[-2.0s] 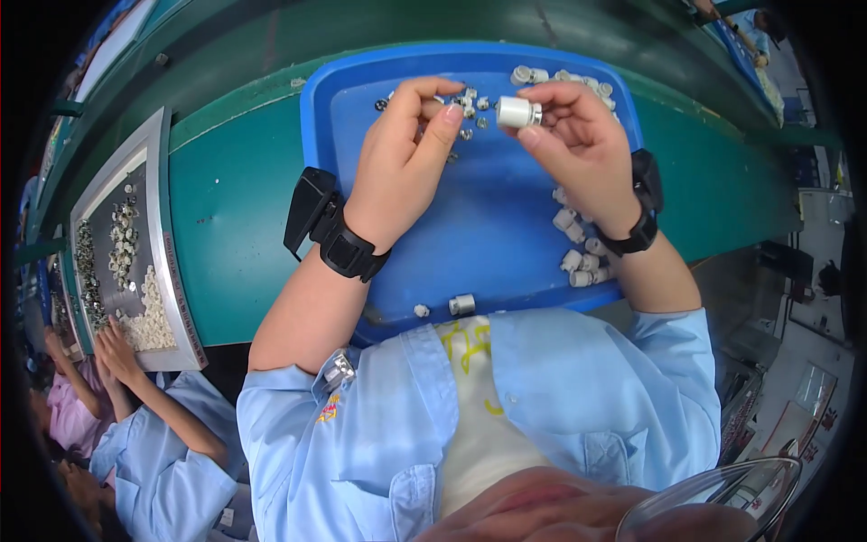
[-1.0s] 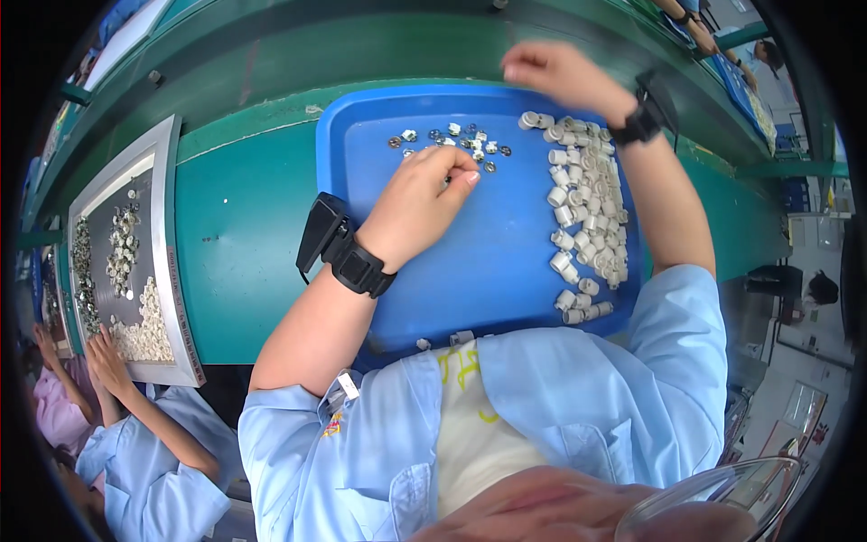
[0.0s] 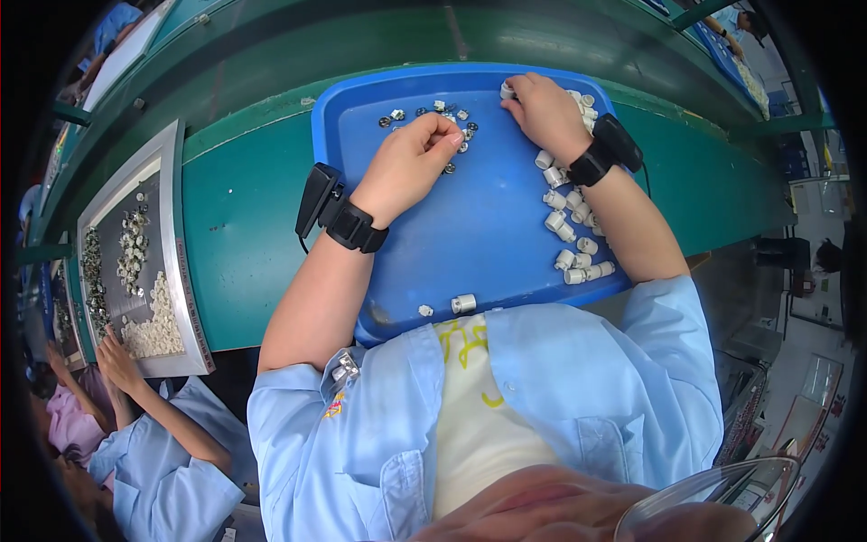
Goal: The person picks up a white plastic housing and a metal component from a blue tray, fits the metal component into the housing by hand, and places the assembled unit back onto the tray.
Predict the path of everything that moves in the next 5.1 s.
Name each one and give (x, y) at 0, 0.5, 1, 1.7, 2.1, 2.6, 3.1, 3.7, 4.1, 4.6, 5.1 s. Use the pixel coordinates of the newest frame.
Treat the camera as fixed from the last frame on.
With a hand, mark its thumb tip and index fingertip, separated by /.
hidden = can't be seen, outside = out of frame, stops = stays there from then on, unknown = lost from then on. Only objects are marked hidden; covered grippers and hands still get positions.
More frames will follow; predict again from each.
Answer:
white plastic housing: (508, 91) (509, 116) (487, 157) (465, 146) (460, 133) (468, 148) (466, 162) (458, 156) (457, 155) (463, 154) (455, 155)
small metal component: (489, 128) (498, 140) (510, 155) (525, 134) (518, 131) (500, 147) (496, 161) (490, 147) (486, 148) (497, 149) (488, 145)
left hand: (457, 140)/(455, 141) (459, 135)/(458, 134) (479, 150)/(490, 142) (476, 160)/(477, 129) (475, 151)/(473, 119) (486, 158)/(487, 127) (489, 172)/(497, 152) (483, 164)/(483, 139) (485, 165)/(489, 138) (491, 167)/(490, 138) (483, 161)/(482, 142)
right hand: (516, 90)/(517, 82) (503, 116)/(508, 107) (490, 172)/(477, 140) (527, 147)/(505, 115) (526, 142)/(506, 119) (512, 165)/(508, 136) (510, 171)/(504, 152) (512, 168)/(513, 154) (509, 169)/(507, 155) (520, 154)/(510, 146) (512, 168)/(510, 154)

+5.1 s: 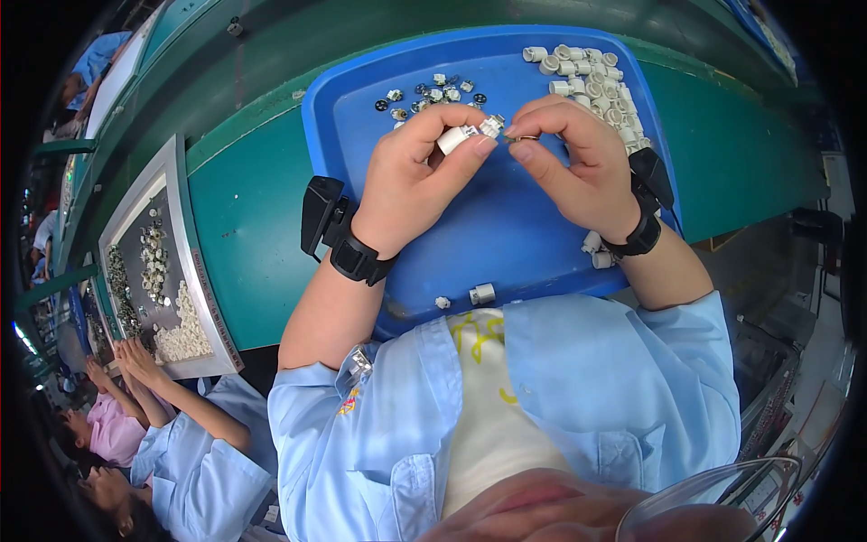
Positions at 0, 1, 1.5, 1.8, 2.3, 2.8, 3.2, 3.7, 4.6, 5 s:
white plastic housing: (457, 138) (456, 144) (445, 141) (453, 143) (459, 148) (468, 139) (477, 146) (481, 137) (485, 153) (482, 153)
small metal component: (492, 126) (502, 131) (494, 131) (500, 138) (501, 144) (517, 137) (509, 143) (506, 139) (509, 154) (506, 154)
left hand: (488, 145)/(486, 122) (494, 152)/(492, 132) (481, 139)/(483, 125) (489, 145)/(490, 135) (494, 154)/(495, 140) (486, 157)/(481, 108) (494, 162)/(491, 118) (498, 160)/(494, 114) (494, 173)/(489, 137) (494, 174)/(488, 138)
right hand: (522, 151)/(518, 135) (517, 151)/(510, 130) (514, 143)/(509, 116) (514, 151)/(509, 130) (517, 150)/(513, 134) (527, 152)/(528, 132) (518, 162)/(521, 134) (517, 154)/(518, 130) (521, 171)/(522, 146) (521, 172)/(518, 148)

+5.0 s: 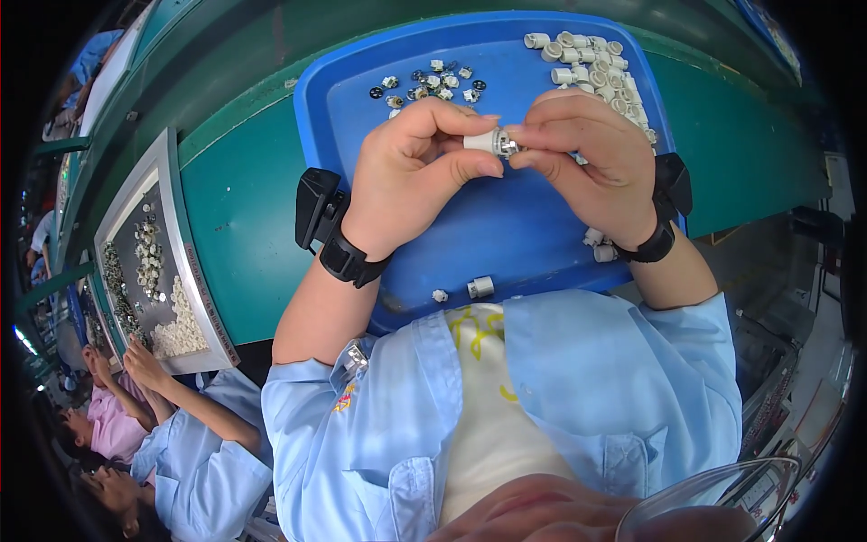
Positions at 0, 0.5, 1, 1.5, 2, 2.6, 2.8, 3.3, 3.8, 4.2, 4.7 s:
white plastic housing: (481, 142) (486, 150) (486, 144) (484, 154) (490, 166) (498, 170) (484, 152) (498, 170) (509, 179) (518, 190) (507, 174)
small metal component: (507, 144) (512, 150) (511, 143) (510, 155) (513, 164) (510, 169) (507, 154) (517, 179) (514, 196) (525, 202) (518, 190)
left hand: (493, 165)/(488, 127) (499, 176)/(489, 135) (503, 168)/(486, 129) (505, 179)/(488, 142) (514, 193)/(488, 161) (515, 196)/(494, 166) (504, 182)/(483, 136) (503, 195)/(482, 65) (502, 182)/(484, 62) (515, 203)/(523, 91) (501, 186)/(504, 87)
right hand: (522, 163)/(519, 138) (528, 164)/(521, 141) (528, 156)/(517, 133) (519, 158)/(505, 129) (533, 168)/(507, 143) (523, 172)/(505, 148) (523, 162)/(477, 120) (524, 211)/(487, 155) (504, 225)/(488, 158) (496, 230)/(490, 164) (502, 228)/(476, 148)

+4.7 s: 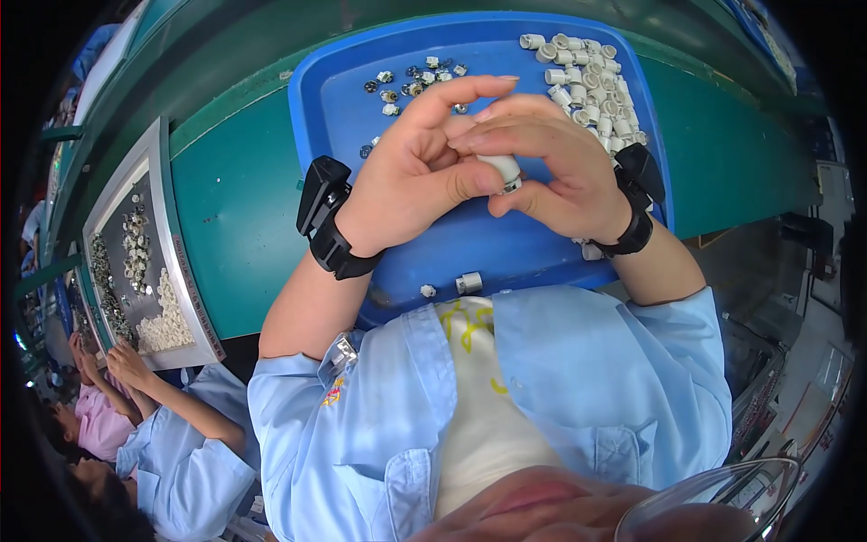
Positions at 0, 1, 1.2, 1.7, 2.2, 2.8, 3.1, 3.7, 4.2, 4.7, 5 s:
white plastic housing: (501, 169) (675, 210) (653, 265) (626, 293) (575, 264) (558, 283) (559, 301) (562, 310) (563, 312) (556, 292) (555, 294)
small metal component: (511, 186) hidden hidden hidden (567, 258) (562, 268) (566, 285) (568, 296) (571, 298) (557, 273) (555, 275)
left hand: (495, 180)/(501, 85) (468, 115)/(478, 94) (464, 106)/(476, 89) (482, 126)/(491, 107) (563, 276)/(563, 250) (546, 266)/(570, 272) (546, 284)/(574, 293) (546, 288)/(573, 299) (550, 287)/(575, 298) (547, 283)/(565, 269) (546, 289)/(558, 267)
right hand: (494, 222)/(472, 143) (680, 226)/(657, 192) (656, 268)/(643, 252) (619, 297)/(625, 268) (550, 293)/(572, 244) (532, 311)/(555, 247) (530, 316)/(552, 260) (537, 313)/(555, 277) (537, 307)/(561, 278) (534, 320)/(570, 260) (536, 321)/(562, 259)

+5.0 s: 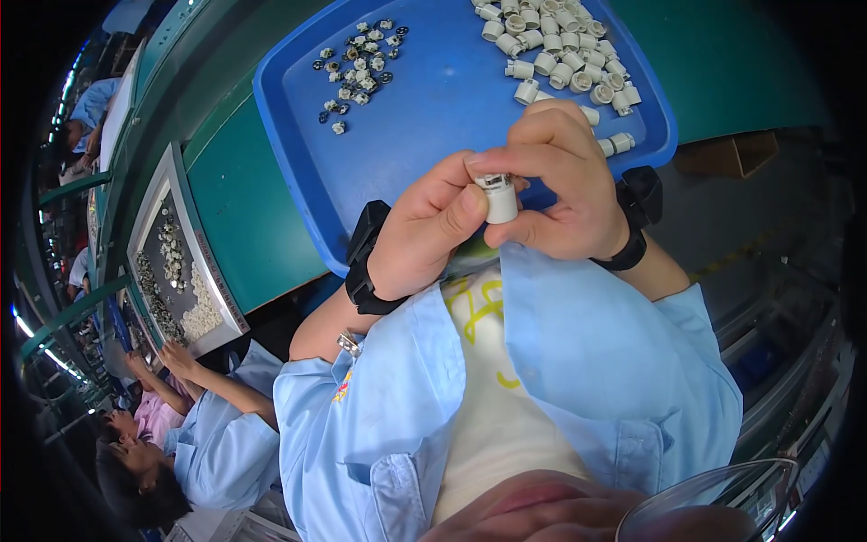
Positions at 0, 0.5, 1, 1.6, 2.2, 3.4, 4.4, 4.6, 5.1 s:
white plastic housing: (500, 203) (498, 204) (492, 190) (496, 203) (496, 211) (309, 277) hidden hidden hidden
left hand: (470, 192)/(511, 176) (471, 197)/(507, 179) (488, 210)/(495, 166) (491, 224)/(502, 181) (483, 229)/(497, 191) (309, 272)/(300, 268) (315, 274)/(307, 272) (316, 272)/(308, 269) (278, 285)/(279, 282)
right hand: (488, 242)/(491, 157) (482, 238)/(480, 162) (493, 204)/(484, 157) (493, 205)/(489, 179) (494, 210)/(483, 164) (485, 206)/(472, 187) (481, 210)/(467, 192) (477, 206)/(465, 190) (458, 198)/(446, 185)

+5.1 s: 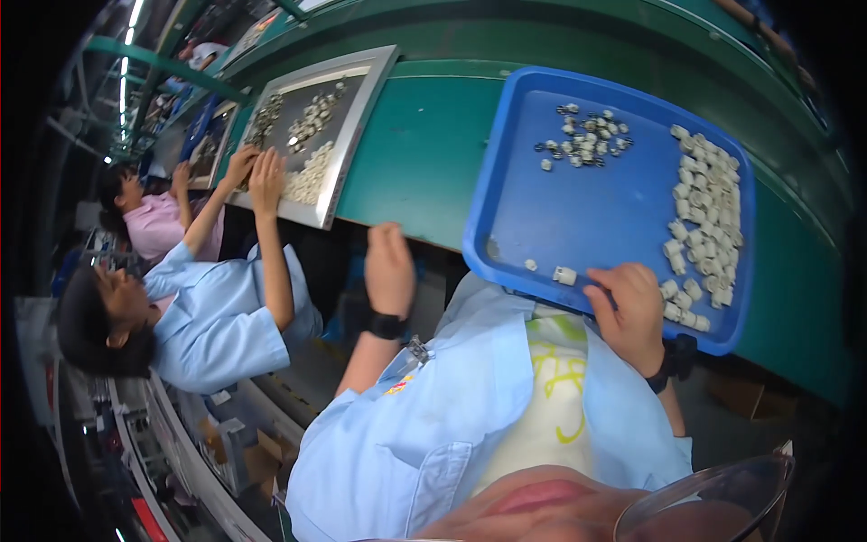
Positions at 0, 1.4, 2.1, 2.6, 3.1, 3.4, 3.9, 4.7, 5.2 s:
white plastic housing: hidden (525, 204) (450, 194) hidden hidden hidden hidden hidden (463, 197)
small metal component: hidden (529, 187) hidden hidden hidden hidden hidden hidden (469, 184)
left hand: (396, 229)/(395, 227) (535, 236)/(532, 175) (461, 195)/(466, 188) (415, 234)/(411, 232) (419, 235)/(411, 235) (416, 237)/(410, 227) (419, 244)/(415, 227) (406, 219)/(409, 216) (446, 168)/(482, 169)
right hand: (597, 291)/(598, 277) (629, 271)/(626, 265) (615, 272)/(617, 267) (613, 274)/(613, 268) (612, 276)/(610, 267) (609, 280)/(606, 270) (607, 275)/(608, 264) stops

